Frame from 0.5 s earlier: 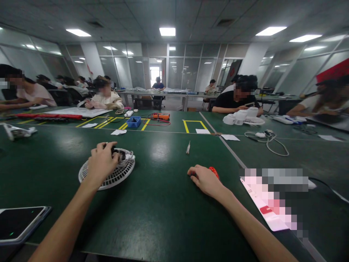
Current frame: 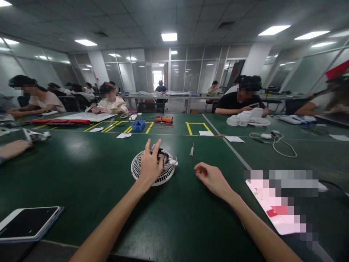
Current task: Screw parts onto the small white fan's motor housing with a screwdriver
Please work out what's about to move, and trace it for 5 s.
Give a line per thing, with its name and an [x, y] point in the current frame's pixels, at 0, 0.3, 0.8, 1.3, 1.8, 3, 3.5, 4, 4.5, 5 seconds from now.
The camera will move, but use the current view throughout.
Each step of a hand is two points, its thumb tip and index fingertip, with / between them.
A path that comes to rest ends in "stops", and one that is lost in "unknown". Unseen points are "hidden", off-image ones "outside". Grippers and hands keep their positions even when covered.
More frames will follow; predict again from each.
small white fan grille with motor: [155, 165] [168, 167] [172, 168] [172, 166] [175, 168] stops
red and black screwdriver: hidden hidden hidden hidden [228, 194] [216, 162] [213, 163] stops
left hand: [162, 156]/[160, 140] [173, 159]/[174, 143] [193, 172]/[197, 162] [194, 174]/[199, 170] [183, 165]/[181, 166] [181, 165]/[180, 162] [182, 166]/[180, 159] [182, 168]/[182, 161] [184, 167]/[177, 150] [180, 164]/[183, 162]
right hand: [198, 173]/[194, 172] [194, 169]/[199, 162] [195, 168]/[198, 161] [197, 173]/[196, 164] [213, 179]/[216, 173] [220, 154]/[226, 156] [217, 155]/[226, 157] [222, 157]/[228, 156] [222, 163]/[228, 160] [221, 162]/[226, 161]

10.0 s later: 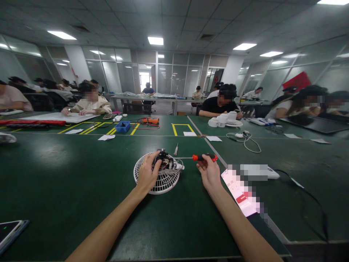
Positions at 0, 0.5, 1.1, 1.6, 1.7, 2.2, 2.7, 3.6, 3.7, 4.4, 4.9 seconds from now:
left hand: [159, 160]/[160, 152] [159, 160]/[158, 155] [163, 159]/[156, 151] [164, 156]/[157, 147] [164, 157]/[157, 148] [165, 157]/[158, 149] [167, 158]/[158, 148] [168, 159]/[157, 148] [168, 159]/[157, 149] [166, 157]/[156, 148] [166, 157]/[156, 149]
right hand: [202, 154]/[207, 156] [203, 156]/[207, 158] [200, 154]/[205, 159] [200, 155]/[205, 158] [199, 153]/[204, 159] [200, 150]/[204, 161] [200, 155]/[204, 159] [199, 152]/[202, 161] [199, 152]/[201, 161] [195, 156]/[203, 158] [197, 157]/[202, 158]

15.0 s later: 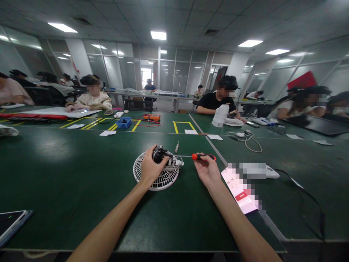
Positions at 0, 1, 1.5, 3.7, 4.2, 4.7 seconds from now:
small white fan grille with motor: [157, 168] [157, 168] [157, 168] [80, 173] stops
left hand: [167, 156]/[157, 145] [168, 156]/[157, 145] [167, 156]/[158, 145] [86, 158]/[81, 146] [89, 160]/[89, 158] [89, 160]/[88, 158]
right hand: [199, 158]/[205, 154] [198, 153]/[199, 156] [202, 152]/[202, 156] [196, 163]/[198, 160] stops

